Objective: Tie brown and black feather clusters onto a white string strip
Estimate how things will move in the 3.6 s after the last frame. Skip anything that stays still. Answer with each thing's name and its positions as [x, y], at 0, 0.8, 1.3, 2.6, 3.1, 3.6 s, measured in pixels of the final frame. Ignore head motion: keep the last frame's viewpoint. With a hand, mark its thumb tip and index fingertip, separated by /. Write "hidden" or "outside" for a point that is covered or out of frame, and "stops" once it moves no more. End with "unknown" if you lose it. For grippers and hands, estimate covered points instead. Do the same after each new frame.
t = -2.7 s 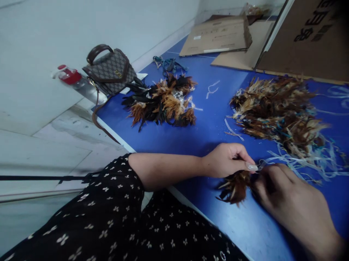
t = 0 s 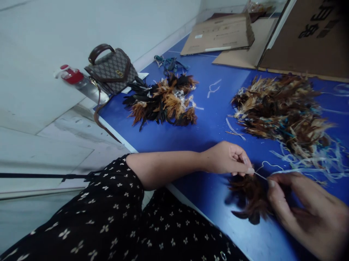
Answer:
dark brown feather cluster: [248, 192] [244, 183] [253, 182] [244, 190] [247, 175] [249, 179]
short white string piece: [263, 170] [264, 167] [263, 178] [263, 209] [260, 198] [261, 200]
left hand: [262, 185]/[249, 170] [253, 181]/[246, 180] [257, 174]/[259, 179] [273, 193]/[255, 176] [254, 172]/[245, 168] [253, 176]/[245, 172]
right hand: [269, 188]/[268, 184] [262, 181]/[261, 173] [261, 185]/[261, 170] unknown

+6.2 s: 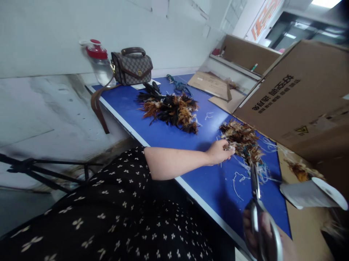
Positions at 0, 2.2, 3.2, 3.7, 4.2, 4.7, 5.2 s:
dark brown feather cluster: [228, 147] [225, 144] [189, 105] [195, 118] stops
white-handled scissors: [258, 207] [299, 237] stops
left hand: [235, 152]/[231, 150] [231, 149]/[232, 147] [196, 110]/[194, 95] [201, 133]/[205, 116] [208, 150]/[212, 137] [221, 152]/[228, 143] [235, 128]/[237, 123]

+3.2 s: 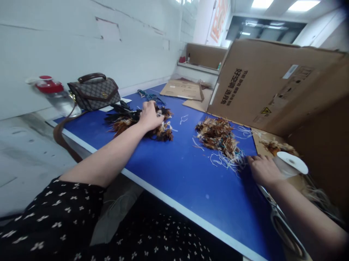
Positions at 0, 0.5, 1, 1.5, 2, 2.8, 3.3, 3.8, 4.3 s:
dark brown feather cluster: [159, 114] [169, 124] stops
brown feather cluster with white binding: hidden hidden hidden hidden hidden [214, 126] [211, 124] [219, 159] [213, 164]
left hand: [164, 118]/[158, 104] [171, 138]/[170, 121] [180, 152]/[182, 139] [191, 152]/[196, 141] [202, 125]/[204, 120] [210, 134]/[214, 130] [214, 128]/[213, 119] [218, 152]/[217, 153] [220, 156]/[220, 163]

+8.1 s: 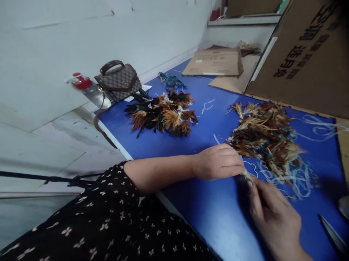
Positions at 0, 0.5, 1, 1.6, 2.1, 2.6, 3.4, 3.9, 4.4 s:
tan and brown feather cluster: [248, 180] [260, 178] [248, 177] [253, 176] [229, 167] [220, 147] [229, 172] [233, 177] [230, 167]
left hand: [235, 172]/[242, 173] [245, 173]/[247, 161] [237, 179]/[251, 179] [239, 171]/[244, 159] [237, 151]/[235, 162] [228, 148]/[226, 150] [249, 171]/[235, 172] [246, 178]/[243, 180] [240, 168]/[237, 173]
right hand: [249, 185]/[250, 177] [257, 185]/[262, 179] [249, 187]/[254, 178] [253, 188]/[255, 179] [255, 180]/[255, 171] [251, 156]/[252, 151] [248, 184]/[253, 170] [252, 180]/[256, 180] unknown

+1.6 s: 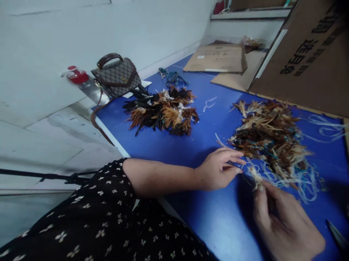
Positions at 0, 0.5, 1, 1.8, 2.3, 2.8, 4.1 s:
tan and brown feather cluster: [256, 179] [232, 169] [222, 147] [232, 175] [235, 179] [232, 168] [235, 174]
left hand: [242, 173]/[247, 161] [241, 152]/[238, 164] [231, 148]/[229, 151] [254, 174]/[238, 174] [249, 181]/[247, 183] [243, 170]/[240, 175] [239, 183]/[225, 179]
right hand: [257, 191]/[259, 182] [259, 183]/[259, 174] [255, 157]/[255, 152] [252, 187]/[258, 173] [256, 183]/[260, 182] unknown

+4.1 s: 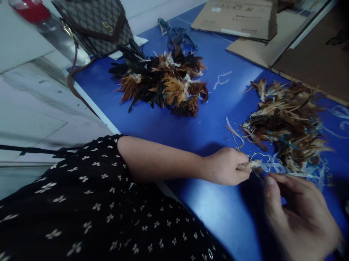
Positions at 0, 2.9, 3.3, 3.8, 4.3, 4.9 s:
tan and brown feather cluster: [248, 167] [244, 173] [248, 175] [248, 184] [248, 184] [252, 172]
left hand: [250, 176]/[236, 172] [254, 178]/[248, 184] [259, 185]/[249, 189] [249, 189]/[240, 193] [248, 191]/[241, 199] [256, 182]/[252, 184]

